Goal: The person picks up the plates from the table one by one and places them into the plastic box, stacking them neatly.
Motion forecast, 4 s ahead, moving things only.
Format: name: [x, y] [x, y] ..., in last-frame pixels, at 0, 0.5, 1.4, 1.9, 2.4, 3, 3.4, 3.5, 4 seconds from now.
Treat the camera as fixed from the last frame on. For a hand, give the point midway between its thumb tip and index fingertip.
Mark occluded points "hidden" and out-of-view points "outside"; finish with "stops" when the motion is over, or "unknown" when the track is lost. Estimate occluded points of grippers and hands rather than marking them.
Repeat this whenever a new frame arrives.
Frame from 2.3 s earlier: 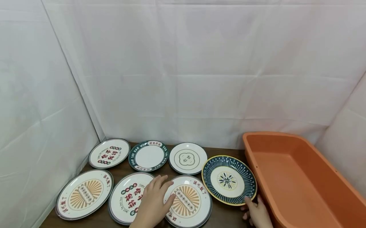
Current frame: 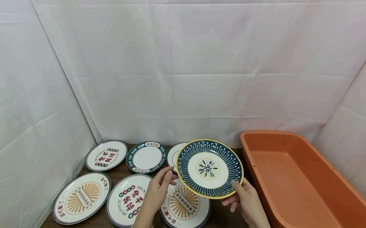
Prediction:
blue patterned plate with yellow rim: [209, 168] [203, 173] [199, 183] [189, 177] [171, 166] [169, 166] [170, 166] [169, 165] hidden
orange plastic box: [299, 181] [299, 181] [299, 181] [299, 181] [298, 182] [285, 181] [270, 181] [267, 182] [258, 180]
left hand: [175, 166] [173, 165] [172, 170] [160, 166] [146, 165] stops
right hand: [232, 176] [227, 178] [226, 183] [259, 183] [265, 194] [250, 196] [235, 197] [232, 197] [222, 196]

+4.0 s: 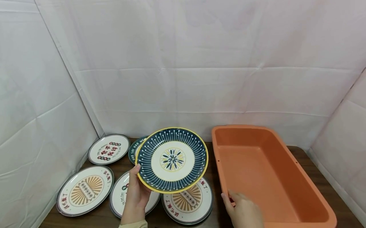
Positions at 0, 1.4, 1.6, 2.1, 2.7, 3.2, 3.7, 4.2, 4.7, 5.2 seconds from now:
blue patterned plate with yellow rim: hidden [185, 163] [197, 164] [237, 148] [247, 142] [250, 143] [249, 146] [246, 149] [245, 152] [245, 154]
orange plastic box: [262, 175] [254, 177] stops
right hand: [225, 190] [228, 176] [239, 161] [268, 148] [280, 142] [281, 141] [277, 146] [275, 150] [273, 154] [271, 158]

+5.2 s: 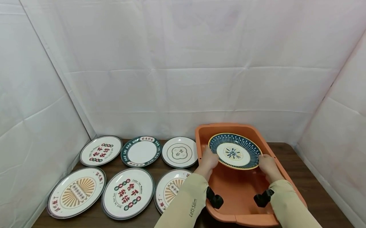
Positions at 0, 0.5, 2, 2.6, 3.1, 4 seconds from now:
blue patterned plate with yellow rim: [234, 152] [232, 154] [232, 159] stops
left hand: [212, 149] [214, 148] [216, 148] [217, 145] [218, 204] [220, 208]
right hand: [259, 155] [256, 160] [252, 165] [253, 157] [251, 203] [245, 210]

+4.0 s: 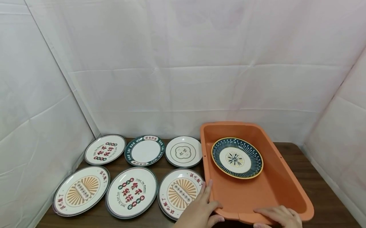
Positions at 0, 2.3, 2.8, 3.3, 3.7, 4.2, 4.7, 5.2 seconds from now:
white plate with orange sunburst: [182, 194] [182, 194] [182, 194] [182, 195] [181, 193] [178, 192] [173, 194] [170, 199]
left hand: [224, 208] [165, 186] [164, 186] [164, 184] [162, 181] [159, 181] [155, 180] [152, 182]
right hand: [250, 211] [204, 205] unknown

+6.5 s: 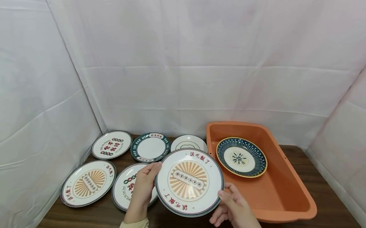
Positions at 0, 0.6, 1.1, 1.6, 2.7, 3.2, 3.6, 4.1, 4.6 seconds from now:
white plate with orange sunburst: [189, 181] [213, 171] [230, 162] [239, 155] [255, 139] [250, 144] [244, 145] [242, 153] [242, 156]
left hand: [165, 161] [187, 155] [203, 151] [212, 146] [231, 131] [228, 137] [224, 144] [227, 149] [227, 148]
right hand: [218, 185] [243, 173] [261, 161] [267, 151] [278, 138] [274, 140] [266, 141] [262, 150] [261, 154]

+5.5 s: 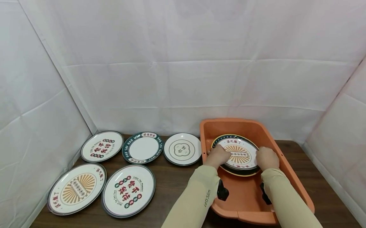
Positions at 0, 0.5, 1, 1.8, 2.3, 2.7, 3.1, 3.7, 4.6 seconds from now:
left hand: [226, 153] [226, 152] [227, 151] [226, 150] [226, 150] [226, 150] [226, 150] [228, 149] [176, 151]
right hand: [258, 152] [258, 153] [257, 154] [256, 155] [256, 155] [256, 155] [256, 157] [255, 150] [228, 165]

